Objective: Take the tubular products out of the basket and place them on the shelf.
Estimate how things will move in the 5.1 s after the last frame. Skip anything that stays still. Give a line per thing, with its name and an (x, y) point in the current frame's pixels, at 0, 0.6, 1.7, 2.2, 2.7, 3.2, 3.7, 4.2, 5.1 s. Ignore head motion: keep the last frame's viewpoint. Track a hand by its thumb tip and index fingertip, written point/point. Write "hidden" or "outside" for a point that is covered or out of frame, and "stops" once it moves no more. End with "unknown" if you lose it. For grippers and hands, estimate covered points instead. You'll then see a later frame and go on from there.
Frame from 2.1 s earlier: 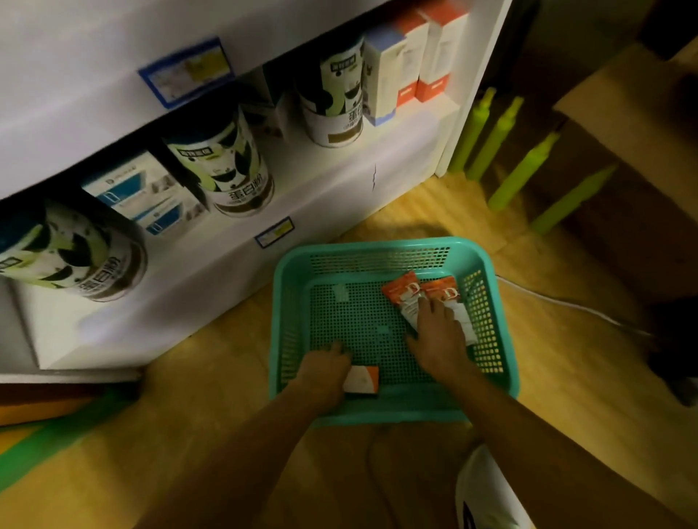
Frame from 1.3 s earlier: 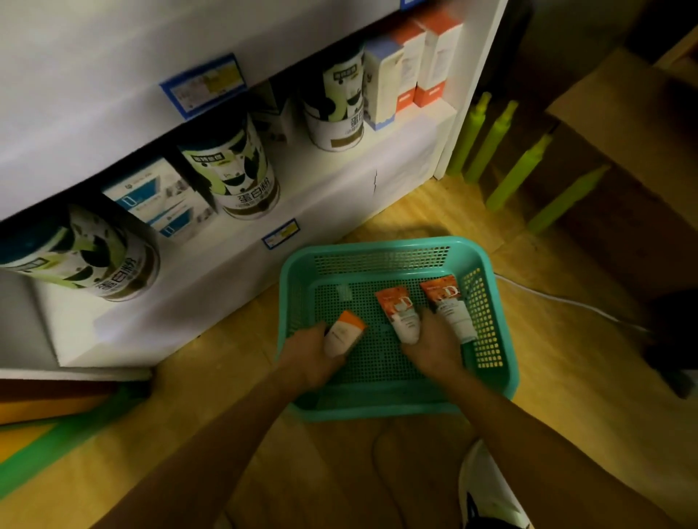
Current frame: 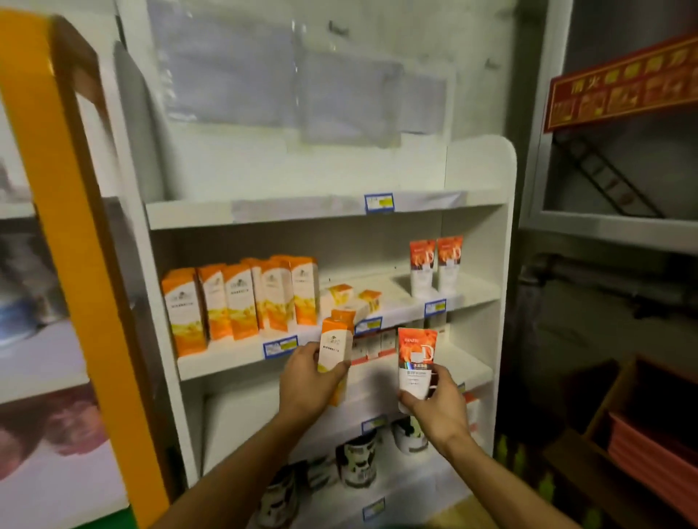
orange and white tube: (416, 363) (389, 288) (378, 275) stops
orange and white tube: outside outside outside outside outside outside outside outside (422, 293)
orange and white box: (334, 354) (347, 298) (344, 279) stops
left hand: (350, 360)/(328, 345) (361, 298)/(343, 288) (366, 285)/(328, 262) (410, 372)/(392, 327) (452, 522)/(435, 473) outside outside outside (385, 324)/(376, 293)
right hand: (398, 395)/(420, 370) (377, 309)/(393, 290) (382, 302)/(403, 282) (435, 384)/(449, 370) outside/(520, 516) outside outside outside (414, 322)/(428, 301)

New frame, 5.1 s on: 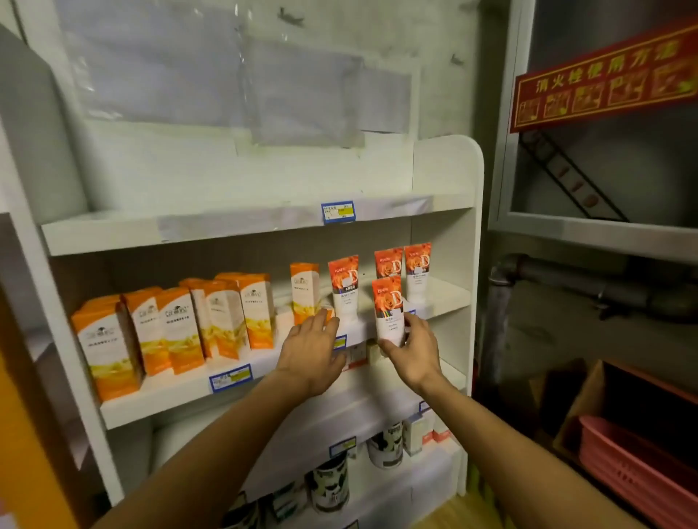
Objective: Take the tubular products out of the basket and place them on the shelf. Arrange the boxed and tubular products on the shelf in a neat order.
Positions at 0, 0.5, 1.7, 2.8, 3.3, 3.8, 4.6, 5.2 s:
orange and white tube: (388, 310) (366, 284) stops
orange and white box: (181, 329) (181, 329) (181, 329) (181, 329) (171, 331) (146, 336) (131, 336) (114, 333)
left hand: (347, 349)/(337, 313) (343, 329)/(338, 301) (275, 340)/(275, 313) (147, 372)/(144, 354) (147, 397)/(145, 384) (144, 392)/(142, 386) (139, 321)/(127, 265) (133, 330)/(134, 287)
right hand: (379, 343)/(394, 319) (355, 310)/(374, 290) (323, 310)/(336, 285) (185, 357)/(201, 334) (175, 352)/(189, 338) (160, 359)/(171, 351) (152, 353)/(156, 330) (150, 355)/(157, 331)

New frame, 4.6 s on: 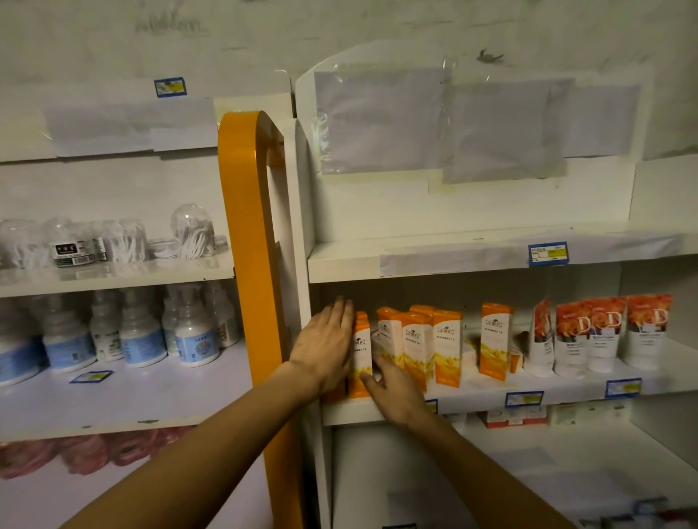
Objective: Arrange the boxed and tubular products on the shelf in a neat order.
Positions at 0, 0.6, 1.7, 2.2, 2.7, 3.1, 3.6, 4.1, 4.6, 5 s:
orange and white box: (387, 335) (387, 335) (389, 345) (391, 347) (379, 344) (379, 346) (376, 315) stops
orange and white box: (416, 351) (416, 351) (416, 351) (416, 351) (416, 351) (416, 351) (408, 346) (399, 348) (379, 351) (379, 353)
left hand: (359, 343)/(353, 294) (351, 349)/(352, 312) (370, 357)/(357, 306) (367, 365)/(357, 306) (369, 367)/(358, 309) (376, 355)/(360, 305) (380, 357)/(372, 302) (376, 357)/(373, 305) (375, 351)/(364, 302) (368, 343)/(361, 303)
right hand: (360, 371)/(362, 350) (359, 372)/(362, 351) (385, 323)/(388, 308) (391, 324)/(377, 305) (377, 320)/(368, 303) (378, 320)/(366, 306) (407, 327)/(407, 303) (402, 330)/(391, 302) (381, 330)/(375, 297) (372, 332)/(373, 304)

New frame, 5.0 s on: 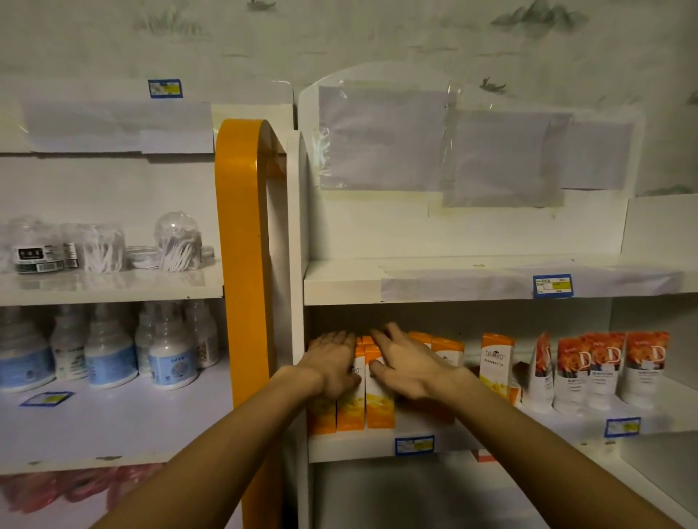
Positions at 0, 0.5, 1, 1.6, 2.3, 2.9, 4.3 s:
orange and white box: (420, 340) (420, 340) (420, 340) (420, 340) (420, 340) (425, 374) (409, 374)
orange and white box: (447, 358) (447, 358) (447, 358) (447, 358) (447, 358) (447, 358) (452, 383)
left hand: (362, 372)/(356, 327) (364, 365)/(359, 326) (367, 353)/(361, 333) (375, 360)/(365, 330) (374, 362)/(370, 330) (397, 378)/(390, 333) (398, 368)/(395, 333)
right hand: (368, 360)/(369, 329) (370, 363)/(378, 347) (379, 374)/(380, 362) (382, 381)/(386, 366) (432, 342)/(432, 319) (419, 348)/(417, 329) (439, 384)/(446, 359)

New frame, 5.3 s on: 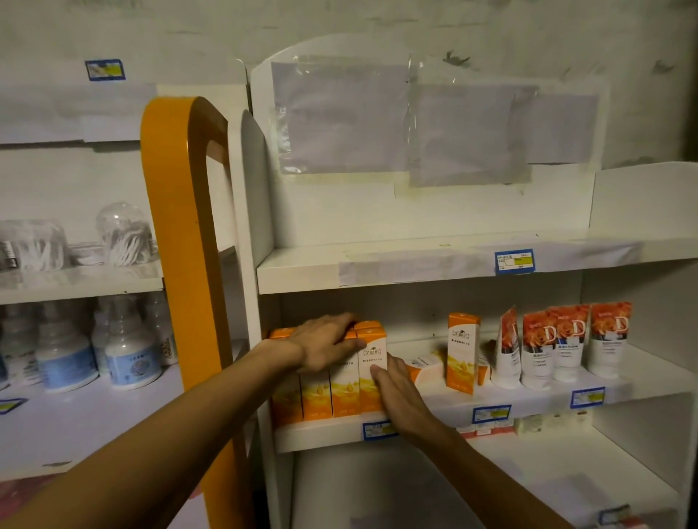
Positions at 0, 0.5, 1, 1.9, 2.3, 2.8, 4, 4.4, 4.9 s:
orange and white box: (423, 369) (423, 369) (423, 369) (410, 374) (409, 367) (414, 376) (414, 341) (431, 348) (434, 352)
left hand: (365, 341)/(358, 322) (364, 344)/(362, 314) (377, 339)/(368, 307) (371, 346)/(367, 314) (371, 351)/(368, 315) (370, 350)/(368, 313) (391, 325)/(370, 321) (400, 321)/(384, 326) (399, 322)/(390, 319)
right hand: (373, 364)/(372, 354) (375, 364)/(378, 350) (425, 355)/(416, 336) (404, 377)/(406, 358) (391, 375)/(400, 356) (395, 381)/(414, 376) (394, 366)/(409, 354) (402, 380)/(417, 363) (391, 383)/(412, 361)

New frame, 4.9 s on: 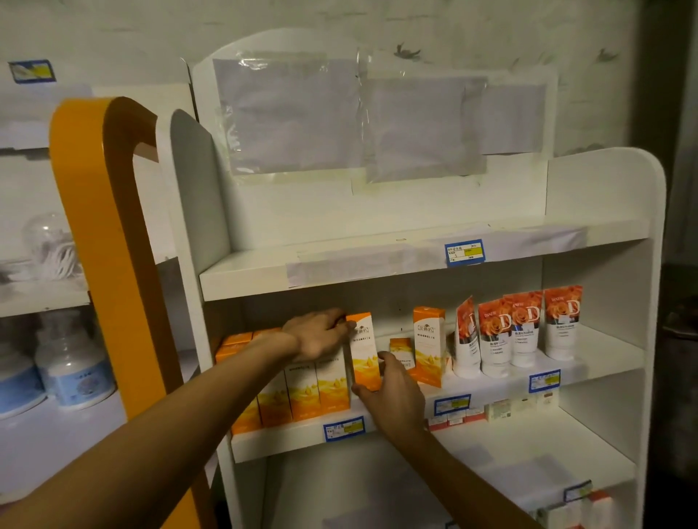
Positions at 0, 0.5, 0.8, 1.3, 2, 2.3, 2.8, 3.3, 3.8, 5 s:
orange and white box: (429, 346) (429, 346) (429, 346) (429, 346) (428, 341) (424, 340) (363, 364) stops
orange and white box: (363, 351) (357, 355) (349, 355) (317, 354) stops
orange and white box: (401, 351) (401, 351) (401, 351) (401, 351) (401, 351) (401, 351) (401, 351) (401, 351) (392, 361) (385, 345)
left hand: (355, 320)/(348, 317) (363, 351)/(351, 313) (357, 360)/(347, 314) (357, 356)/(348, 317) (355, 363)/(349, 323) (355, 364)/(348, 323) (359, 360)/(348, 320) (360, 346)/(346, 320) stops
right hand: (352, 382)/(373, 358) (349, 383)/(372, 359) (353, 376)/(366, 362) (388, 364)/(401, 348) (413, 354)/(445, 338) (424, 350)/(443, 336) (367, 368)/(369, 350) (369, 380)/(366, 359) (378, 377)/(407, 357) (384, 345)/(393, 325)

